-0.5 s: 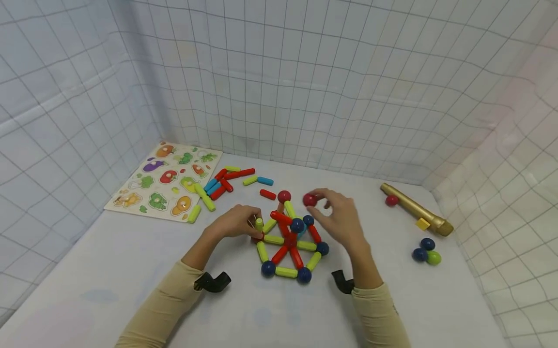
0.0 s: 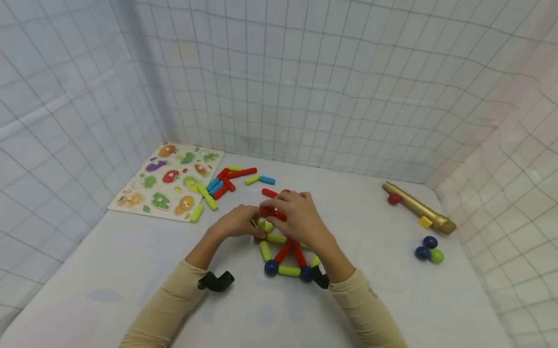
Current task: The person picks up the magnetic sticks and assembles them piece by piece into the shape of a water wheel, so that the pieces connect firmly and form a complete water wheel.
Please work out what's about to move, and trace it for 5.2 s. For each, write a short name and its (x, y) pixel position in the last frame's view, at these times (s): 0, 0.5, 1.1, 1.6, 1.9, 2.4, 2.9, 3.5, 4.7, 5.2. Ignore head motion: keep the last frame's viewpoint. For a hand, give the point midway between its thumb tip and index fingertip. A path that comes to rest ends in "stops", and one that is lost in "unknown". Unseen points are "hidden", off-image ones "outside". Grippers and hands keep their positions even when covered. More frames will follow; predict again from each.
magnetic water wheel frame: (288, 246) (288, 248) (292, 240) (284, 235) (283, 235) (284, 235) (284, 235) (283, 236) (284, 236) (286, 230)
red magnetic ball: (265, 211) (259, 218) (261, 219) (266, 196) (273, 194) stops
lime green magnetic stick: (262, 225) (261, 227) (261, 229) (264, 207) (264, 208) (264, 208) hidden hidden hidden hidden
lime green magnetic stick: (203, 190) (203, 190) (203, 190) (203, 190) (215, 194) (237, 200) (263, 208) (277, 211) stops
lime green magnetic stick: (211, 202) (211, 202) (211, 202) (211, 202) (211, 202) (211, 202) (211, 202) (211, 202) (254, 232) (255, 222)
dark blue magnetic ball: (422, 253) (422, 253) (422, 253) (422, 253) (422, 253) (422, 253) (422, 253) (422, 253) (422, 253) (397, 239)
left hand: (257, 228) (259, 228) (255, 236) (255, 212) (223, 200) (207, 201) (243, 204) (244, 212) (247, 235) (247, 226)
right hand: (256, 213) (251, 218) (299, 215) (303, 229) (303, 230) (303, 230) (303, 230) (303, 231) (309, 228) unknown

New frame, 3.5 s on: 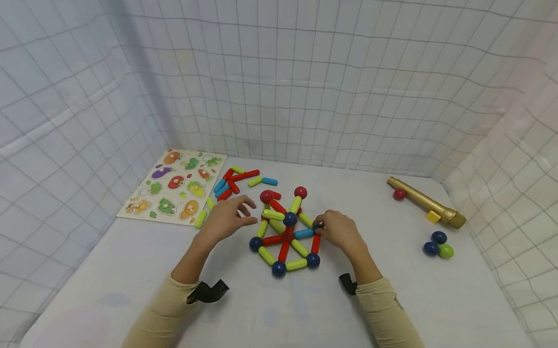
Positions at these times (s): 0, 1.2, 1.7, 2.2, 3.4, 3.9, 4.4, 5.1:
red magnetic ball: (267, 196) (267, 196) (267, 196) (267, 196) (267, 196) (269, 190) (291, 185) (291, 185)
lime green magnetic stick: (211, 204) (256, 232) (257, 223) (258, 221) hidden (258, 225) (261, 208) (261, 208)
dark blue magnetic ball: (431, 248) (431, 248) (404, 236) (373, 221) (246, 216) (250, 214) (260, 195) (260, 195)
lime green magnetic stick: (201, 218) (201, 218) (201, 218) (201, 218) (201, 218) (201, 218) (201, 218) (227, 209)
left hand: (245, 214) (250, 236) (251, 228) (254, 225) (254, 225) (252, 228) (237, 207) (221, 207)

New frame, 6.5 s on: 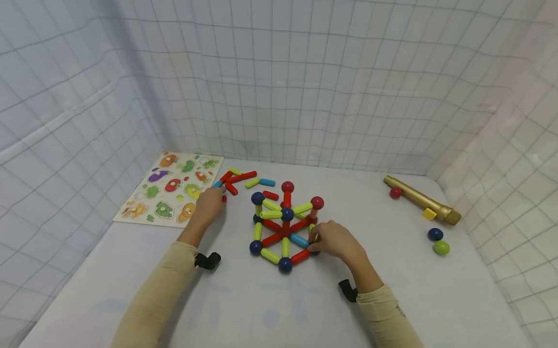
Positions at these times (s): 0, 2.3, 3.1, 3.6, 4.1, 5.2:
lime green magnetic stick: (258, 209) (258, 209) (258, 209) (258, 209) (252, 214) (252, 229)
red magnetic stick: (223, 199) (253, 219) (253, 221) (253, 224) (260, 243) (259, 244)
lime green magnetic ball: (441, 247) (270, 201) (252, 208) (253, 212) (258, 232) (258, 231)
red magnetic stick: (231, 189) (231, 189) (231, 189) (231, 189) (231, 189) (237, 207)
left hand: (217, 199) (249, 225) (248, 224) (248, 227) (242, 238) (230, 199)
right hand: (299, 248) (265, 205) (238, 211) (277, 240) (303, 246) (303, 246)

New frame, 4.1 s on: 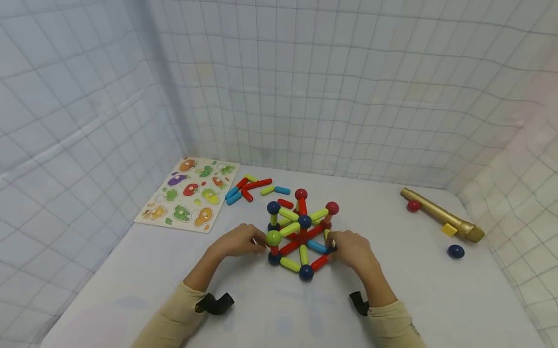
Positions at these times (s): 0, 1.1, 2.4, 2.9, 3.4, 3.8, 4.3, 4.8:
red magnetic ball: (301, 194) (300, 194) (300, 194) (294, 194) (285, 199) stops
lime green magnetic stick: (274, 219) (279, 234) stops
dark blue magnetic ball: (274, 208) (273, 207) (273, 207) (272, 213) (276, 225) stops
lime green magnetic stick: (289, 229) (289, 228) (289, 228) (295, 231) (307, 233) stops
red magnetic stick: (275, 249) (274, 250) (274, 250) (283, 257) (302, 262) stops
lime green magnetic ball: (273, 238) (273, 237) (273, 237) (282, 246) (303, 250) stops
red magnetic stick: (247, 195) (253, 212) (273, 222) (277, 228) (288, 237) stops
red magnetic stick: (285, 203) (285, 203) (285, 203) (285, 203) (278, 203) (273, 203) (266, 204) (278, 209)
left hand: (257, 243) (247, 204) (266, 205) (263, 213) (262, 195) (272, 206) (262, 198) (270, 195)
right hand: (318, 254) (318, 255) (316, 254) (305, 269) (320, 259) stops

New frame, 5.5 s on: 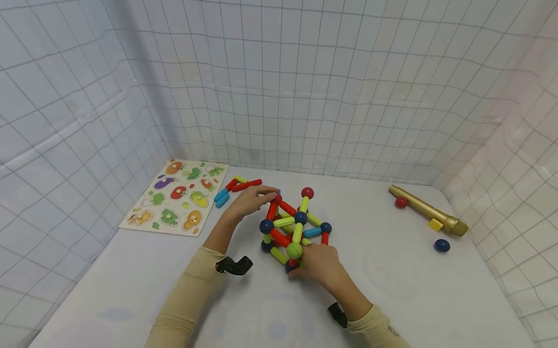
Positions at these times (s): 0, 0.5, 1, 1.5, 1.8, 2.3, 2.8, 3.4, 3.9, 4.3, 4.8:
red magnetic ball: (276, 198) (269, 214) (269, 223) (269, 223) (269, 223) (269, 223) (269, 223) (277, 248) (276, 246) (272, 257) (270, 261)
lime green magnetic stick: (277, 217) (277, 217) (277, 217) (277, 217) (277, 217) (277, 217) (277, 217) (280, 259) (277, 263) hidden hidden
lime green magnetic stick: (283, 221) (294, 226) (299, 227) (299, 227) (299, 227) (299, 227) (299, 227) (306, 233) (306, 233) (303, 242) (298, 254)
lime green magnetic stick: (267, 238) (285, 253) (296, 256) (296, 256) (296, 256) (296, 256) (296, 256) (313, 261) (313, 260) hidden hidden
dark blue magnetic ball: (266, 226) (286, 241) (297, 245) (297, 245) (297, 245) (297, 245) (297, 245) (316, 250) (316, 250) (313, 262) (305, 264)
lime green magnetic stick: (297, 233) (313, 226) (316, 223) (316, 223) (316, 223) (316, 223) (316, 223) (315, 221) (315, 220) (315, 226) (309, 246)
red magnetic stick: (293, 262) (321, 251) (329, 244) (329, 244) (329, 244) (329, 244) (329, 244) hidden hidden hidden (327, 232)
lime green magnetic ball: (295, 250) (324, 240) (331, 233) (331, 233) (331, 233) (331, 233) (331, 233) (332, 222) (332, 222) (334, 229) (328, 249)
red magnetic stick: (279, 237) (305, 240) (315, 239) (315, 239) (315, 239) (315, 239) (315, 239) (324, 236) (324, 235) (323, 244) (315, 257)
red magnetic stick: (272, 212) (277, 228) (283, 233) (283, 233) (283, 233) (283, 233) (283, 233) (297, 249) (297, 247) (292, 260) (287, 261)
light blue magnetic stick: (222, 200) (222, 200) (226, 197) (229, 195) (255, 195) (270, 206) (272, 209) (269, 231) (269, 231) (265, 238) (262, 251)
left hand: (268, 193) (261, 211) (228, 194) (223, 196) (245, 189) (263, 193) (265, 197) (252, 214) (256, 231) (261, 211) (256, 202)
right hand: (289, 271) (310, 257) (320, 250) (320, 249) (320, 249) (320, 250) (316, 247) (319, 238) (320, 235) (315, 221) (314, 212)

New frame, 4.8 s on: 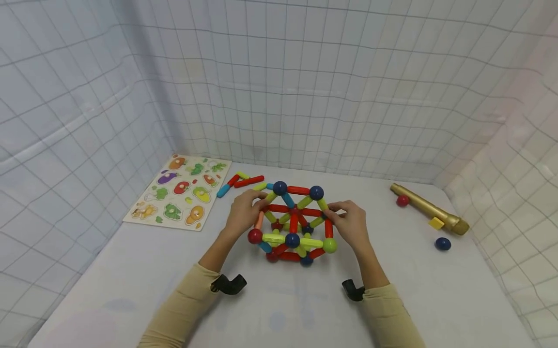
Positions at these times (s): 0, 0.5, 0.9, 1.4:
light blue magnetic stick: (223, 190) (225, 190) (226, 190) (238, 195)
left hand: (259, 198) (227, 184) (217, 189) (232, 192)

